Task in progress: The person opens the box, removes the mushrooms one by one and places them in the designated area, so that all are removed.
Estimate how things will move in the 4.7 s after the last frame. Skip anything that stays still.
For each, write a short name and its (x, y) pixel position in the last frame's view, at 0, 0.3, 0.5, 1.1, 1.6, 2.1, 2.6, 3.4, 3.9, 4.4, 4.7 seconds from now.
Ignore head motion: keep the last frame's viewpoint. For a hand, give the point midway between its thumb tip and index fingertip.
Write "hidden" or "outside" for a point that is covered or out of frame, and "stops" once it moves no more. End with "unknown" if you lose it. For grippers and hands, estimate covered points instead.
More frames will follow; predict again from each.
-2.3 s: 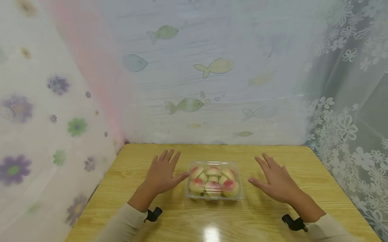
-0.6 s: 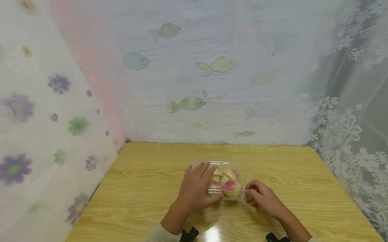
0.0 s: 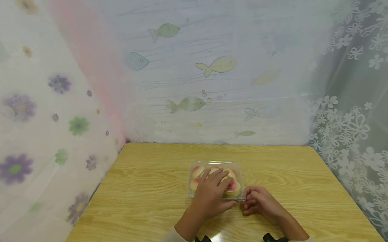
left hand: (232, 191) (237, 197) (238, 198) (239, 196) (241, 197) (241, 196) (242, 195) (239, 191) (230, 188) (222, 187) (216, 187)

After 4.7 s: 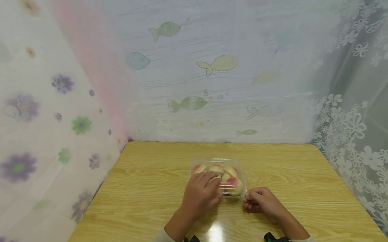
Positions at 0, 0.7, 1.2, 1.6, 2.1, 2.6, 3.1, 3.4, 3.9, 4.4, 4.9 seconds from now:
left hand: (217, 185) (203, 185) (196, 186) (197, 187) (194, 191) (192, 191) (191, 186) (193, 185) (191, 185) (191, 183) (189, 177)

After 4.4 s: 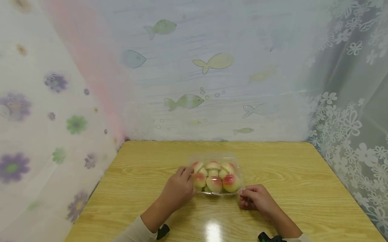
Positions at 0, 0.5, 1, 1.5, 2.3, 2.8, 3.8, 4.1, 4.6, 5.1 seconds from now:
left hand: (189, 182) (186, 176) (190, 163) (191, 148) (190, 143) (190, 152) (189, 160) (186, 166) (188, 173) (189, 176)
right hand: (238, 195) (239, 195) (239, 194) (241, 197) (240, 196) (241, 201) (241, 200) (242, 198) (247, 187) (238, 186)

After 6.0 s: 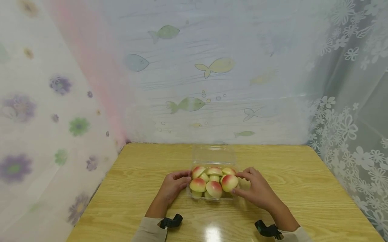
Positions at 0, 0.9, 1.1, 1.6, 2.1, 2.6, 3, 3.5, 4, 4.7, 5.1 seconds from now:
yellow mushroom with red-tipped cap: (230, 184) (229, 180) (229, 180) (231, 176) (242, 164) (257, 159) (265, 160) (266, 166) (271, 168) (259, 171) (259, 171)
right hand: (230, 184) (229, 182) (229, 182) (233, 178) (242, 168) (258, 162) (265, 163) (267, 168) (272, 169) (260, 173) (259, 173)

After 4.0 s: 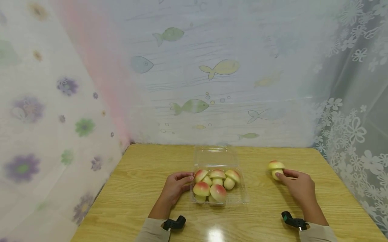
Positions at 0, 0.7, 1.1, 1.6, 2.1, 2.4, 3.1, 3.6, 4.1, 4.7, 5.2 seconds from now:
yellow mushroom with red-tipped cap: (276, 170) (264, 173) stops
right hand: (277, 172) (264, 175) (264, 175) (264, 175) (265, 175) (265, 177) (242, 177) (227, 183) (218, 190) (215, 195) (216, 190)

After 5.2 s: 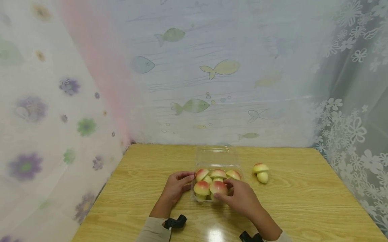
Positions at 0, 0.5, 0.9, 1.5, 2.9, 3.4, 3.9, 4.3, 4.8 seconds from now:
yellow mushroom with red-tipped cap: (218, 190) (218, 190) (216, 193) (214, 191) (216, 182) (219, 177) (228, 169) (240, 162) (259, 159)
right hand: (216, 189) (216, 189) (213, 193) (211, 190) (216, 182) (221, 178) (230, 173) (243, 167) (261, 162)

